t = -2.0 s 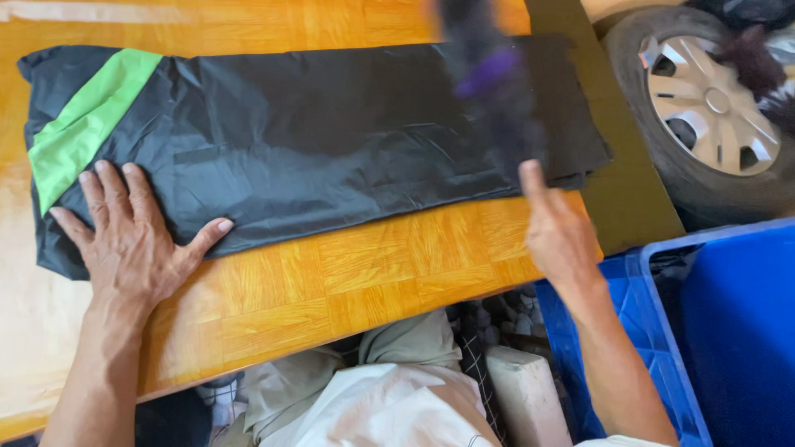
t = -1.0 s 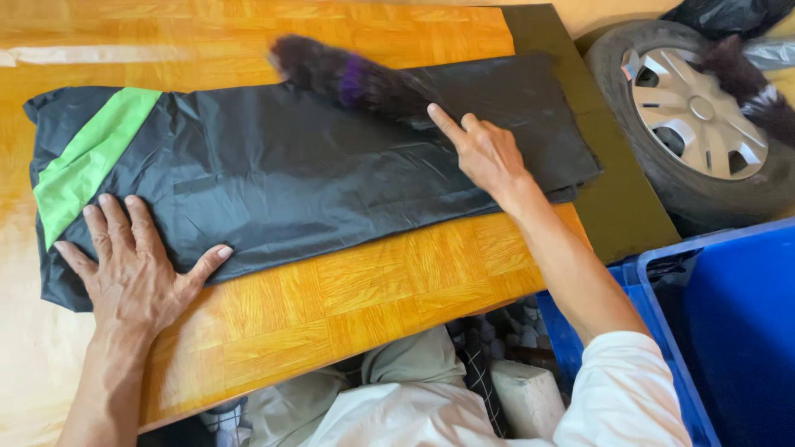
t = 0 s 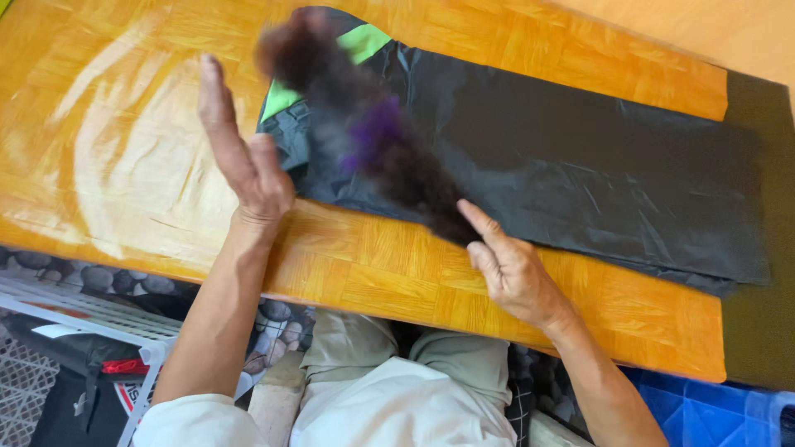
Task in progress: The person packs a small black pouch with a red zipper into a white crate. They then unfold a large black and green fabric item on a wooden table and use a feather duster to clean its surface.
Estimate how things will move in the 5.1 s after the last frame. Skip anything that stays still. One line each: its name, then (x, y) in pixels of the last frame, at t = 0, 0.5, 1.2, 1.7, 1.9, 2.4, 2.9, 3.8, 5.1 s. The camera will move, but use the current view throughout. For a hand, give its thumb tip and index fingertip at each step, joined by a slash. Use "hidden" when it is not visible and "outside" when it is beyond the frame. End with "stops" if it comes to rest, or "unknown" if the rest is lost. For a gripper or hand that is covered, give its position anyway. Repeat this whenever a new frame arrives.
black feather duster with purple band and green handle: (383, 147) (706, 176) (612, 198) (666, 209) (792, 224) (679, 139) (489, 126) (770, 270) (782, 285)
left hand: (253, 136)/(212, 70) (374, 181)/(373, 129) (425, 211)/(451, 183) (430, 185)/(457, 171) (397, 214)/(429, 197) (396, 101)/(361, 55) (403, 105)/(377, 50) (399, 112)/(373, 49) (432, 241)/(441, 240)
right hand: (473, 252)/(465, 205) (693, 294)/(692, 245) (629, 309)/(630, 272) (658, 340)/(673, 290) (740, 349)/(779, 319) (657, 248)/(660, 205) (529, 253)/(504, 202) (699, 370)/(719, 337) (686, 384)/(717, 346)

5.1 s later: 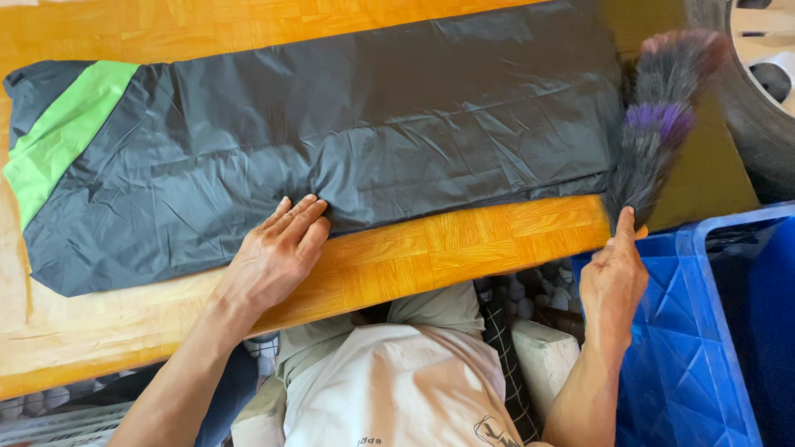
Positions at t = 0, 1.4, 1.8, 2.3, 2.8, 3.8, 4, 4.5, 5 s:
black fabric cover with green stripes: (323, 137) (323, 137) (323, 137) (323, 137) (315, 133) (307, 170) (308, 170) (294, 170) (309, 163)
black feather duster with purple band and green handle: (653, 133) (330, 119) (633, 84) (689, 92) (689, 99) stops
left hand: (311, 232)/(317, 228) (340, 186)/(278, 122) (336, 189)/(283, 126) (313, 257)/(294, 196) (205, 257)/(225, 216) (296, 281)/(288, 233) (296, 281)/(286, 234) (289, 263)/(290, 233) (224, 272)/(227, 195)
right hand: (615, 258)/(630, 211) (456, 239)/(414, 192) (635, 203)/(640, 158) (669, 192)/(679, 177) (551, 183)/(514, 156) (371, 231)/(357, 190) (360, 221)/(331, 185) (372, 255)/(362, 227) (425, 241)/(376, 183)

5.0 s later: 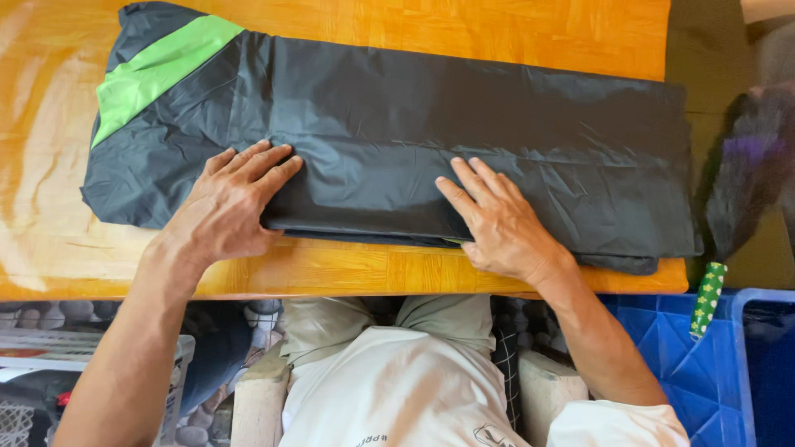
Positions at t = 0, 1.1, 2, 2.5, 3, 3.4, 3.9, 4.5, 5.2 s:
black feather duster with purple band and green handle: (745, 176) (745, 176) (745, 176) (745, 176) (745, 176) (745, 176) (750, 171) (562, 146) (718, 200)
left hand: (278, 232)/(301, 159) (94, 169)/(108, 153) (135, 47)/(112, 60) (143, 50)/(119, 61) (255, 32)/outside (362, 133)/(371, 96) (351, 114)/(353, 111) (356, 51)/(353, 42) (364, 42)/(359, 39)
right hand: (472, 248)/(441, 181) (711, 188)/(724, 176) (671, 87)/(687, 105) (653, 55)/(687, 44) (481, 134)/(497, 90) (500, 133)/(517, 91) (703, 264)/(739, 253) (603, 279)/(611, 246) (701, 316)/(709, 296)

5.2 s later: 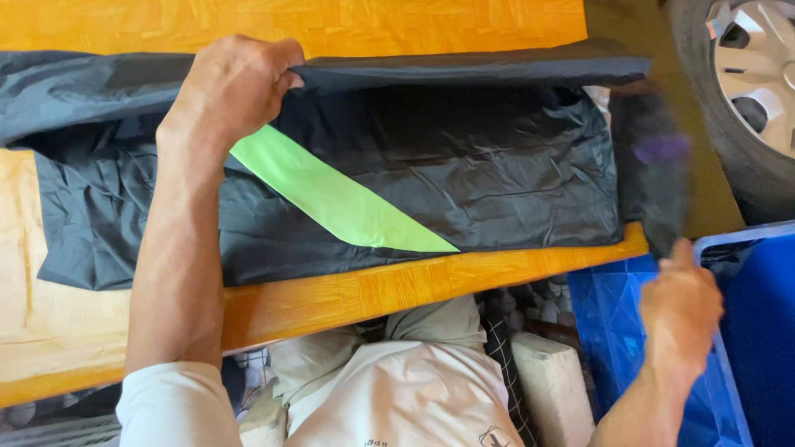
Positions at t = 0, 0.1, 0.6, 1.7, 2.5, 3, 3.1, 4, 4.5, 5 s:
black fabric cover with green stripes: (329, 161) (325, 167) (348, 165) (335, 156) stops
black feather duster with purple band and green handle: (662, 161) (747, 215) (284, 234) (579, 170) (535, 168) (677, 106) (678, 106) (685, 83) stops
left hand: (289, 72)/(283, 69) (291, 70)/(281, 68) (294, 73)/(294, 65) (288, 121)/(295, 113) (289, 95)/(287, 81) (290, 96)/(290, 84) (290, 99)/(291, 91) (289, 102)/(281, 100) (293, 109)/(284, 104) (294, 110)/(282, 105)
right hand: (667, 275)/(671, 255) (704, 294)/(721, 275) (422, 280)/(394, 248) (600, 294)/(605, 243) (605, 276)/(605, 228) (659, 200)/(667, 190) (649, 165)/(669, 163) (582, 55)/(591, 53) (594, 47)/(603, 55) (588, 62)/(586, 50)

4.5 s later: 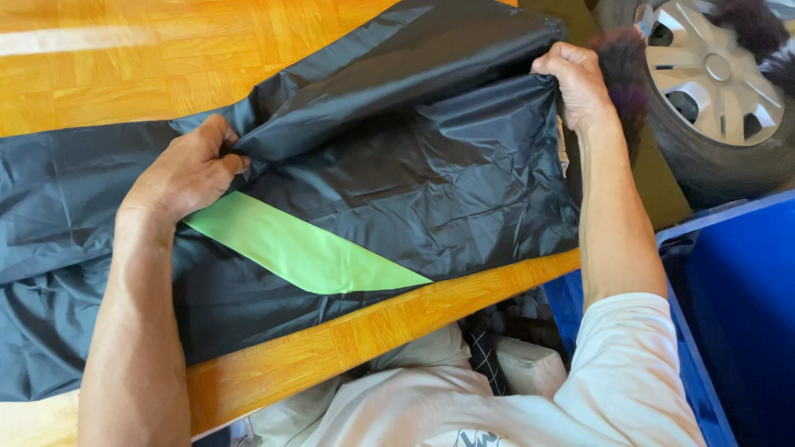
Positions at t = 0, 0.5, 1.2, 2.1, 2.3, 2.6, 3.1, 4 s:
black fabric cover with green stripes: (288, 205) (290, 204) (293, 206) (272, 206) (274, 207) (281, 207) (293, 202) (317, 212)
left hand: (240, 161)/(230, 156) (241, 162)/(228, 158) (240, 163)/(228, 158) (254, 191)/(259, 175) (258, 190)/(262, 174) (266, 189)/(270, 169) (275, 212)/(268, 168) (363, 203)/(353, 141)
right hand: (537, 65)/(545, 72) (533, 78)/(529, 68) (525, 89)/(533, 70) (493, 18)/(508, 24) (486, 39)/(505, 27) (497, 53)/(511, 33) (561, 121)/(561, 100) (565, 124)/(573, 126)

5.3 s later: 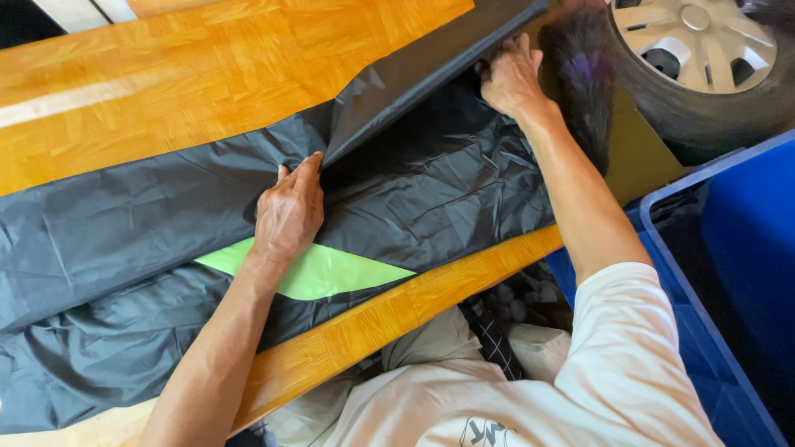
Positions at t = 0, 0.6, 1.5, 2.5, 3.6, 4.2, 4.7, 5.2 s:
black fabric cover with green stripes: (298, 217) (296, 220) (299, 219) (325, 209) stops
left hand: (311, 184)/(317, 155) (309, 183)/(320, 155) (319, 183)/(325, 158) (334, 185)/(341, 166) stops
right hand: (481, 71)/(474, 60) (488, 75)/(494, 70) (510, 77)/(514, 64) (570, 213)/(581, 206) (568, 213)/(570, 199) (560, 209)/(568, 202) (556, 199)/(564, 196) (553, 198)/(562, 183)

